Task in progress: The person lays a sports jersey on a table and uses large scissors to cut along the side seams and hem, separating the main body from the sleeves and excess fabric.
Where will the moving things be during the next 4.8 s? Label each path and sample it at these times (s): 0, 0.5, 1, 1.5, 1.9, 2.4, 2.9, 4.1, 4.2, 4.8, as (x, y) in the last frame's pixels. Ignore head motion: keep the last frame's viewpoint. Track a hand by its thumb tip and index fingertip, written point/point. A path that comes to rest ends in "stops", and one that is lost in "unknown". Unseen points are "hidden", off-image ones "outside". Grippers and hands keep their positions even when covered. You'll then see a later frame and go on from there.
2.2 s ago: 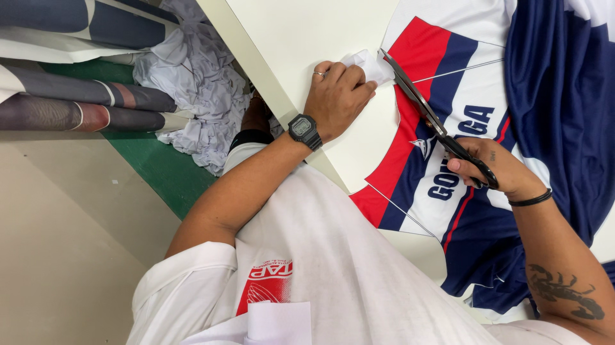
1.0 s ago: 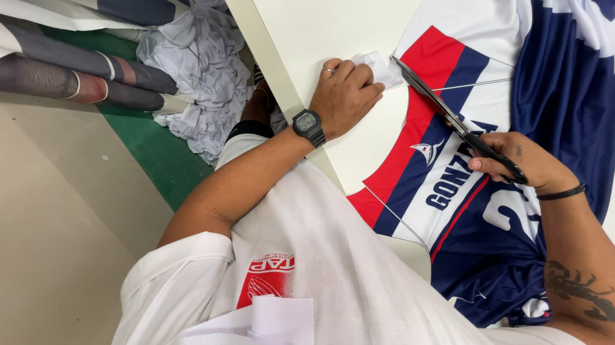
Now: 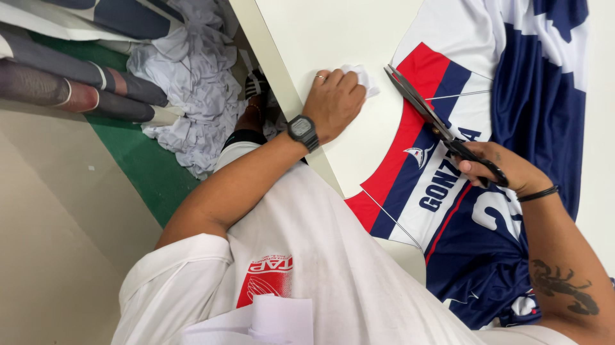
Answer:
large black-handled scissors: (445, 134) (416, 213) (307, 205) (312, 177) (314, 176) (314, 173) (311, 169) (317, 158) (319, 156) (315, 152)
left hand: (357, 96)/(352, 97) (274, 78)/(275, 53) (334, 111)/(354, 103) (332, 106)/(349, 97) stops
right hand: (454, 166)/(459, 170) (385, 227)/(418, 226) (285, 238)/(277, 229) (294, 203)/(286, 205) (297, 204)/(287, 205) (293, 197)/(286, 204) (290, 193)/(281, 201) (299, 182)/(287, 191) (298, 180)/(287, 191) (292, 173)/(282, 186)

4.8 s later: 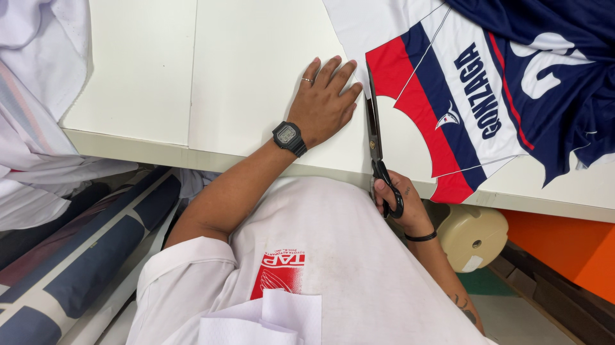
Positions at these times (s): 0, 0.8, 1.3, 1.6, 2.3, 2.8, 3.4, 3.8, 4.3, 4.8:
large black-handled scissors: (376, 148) (372, 131) (394, 173) (465, 154) (438, 144) (381, 134) (401, 119) (443, 20) (363, 72) (367, 100)
navy, red and white jersey fabric: (495, 82) (495, 82) (478, 70) (464, 44) (440, 49) (421, 60) (415, 42) outside outside outside
left hand: (353, 104)/(357, 86) (352, 104)/(357, 86) (350, 94)/(350, 70) outside (269, 117)/(258, 68) (298, 145)/(296, 129) outside outside (264, 76)/(267, 27) (268, 119)/(276, 83)
right hand: (376, 178)/(376, 191) (373, 160)/(372, 176) (395, 204)/(394, 202) (431, 176)/(465, 176) (412, 171)/(439, 172) (361, 163)/(395, 156) (381, 144)/(415, 147) (420, 65)/(457, 63) (353, 109)/(386, 96) (350, 135)/(382, 123)

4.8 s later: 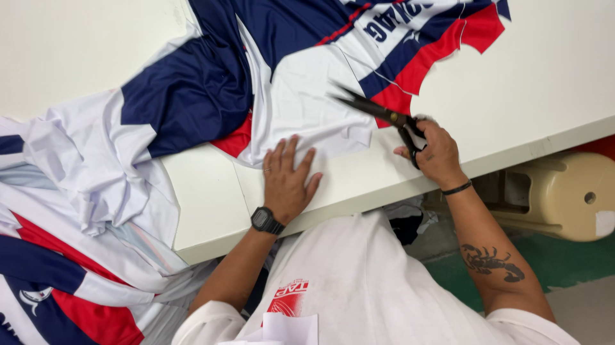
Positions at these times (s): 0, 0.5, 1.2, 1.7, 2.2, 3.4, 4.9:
large black-handled scissors: (392, 117) (387, 60) (403, 71) (416, 200) (398, 195) (383, 183) (376, 181)
navy, red and white jersey fabric: (322, 53) (311, 61) (301, 68) (305, 78) (290, 102) stops
left hand: (320, 175)/(312, 148) (341, 187)/(333, 158) (298, 127)/(273, 99) (362, 163)/(355, 130) (358, 161)/(355, 137) stops
right hand: (394, 151)/(417, 126) (396, 100)/(420, 74) (401, 118)/(428, 95) (417, 241)/(417, 238) (408, 228)/(404, 233) (387, 210)/(393, 218) (380, 209)/(388, 220)

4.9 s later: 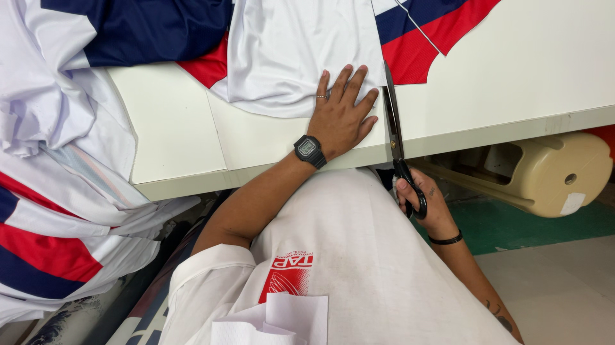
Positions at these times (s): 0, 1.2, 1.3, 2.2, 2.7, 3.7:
large black-handled scissors: (396, 146) (392, 128) (392, 129) (392, 110) (392, 108) (389, 82)
right hand: (398, 179)/(399, 190) (393, 161)/(392, 174) (392, 161)/(393, 174) (396, 143)/(397, 159) (397, 140)/(399, 157) (399, 113)/(398, 133)

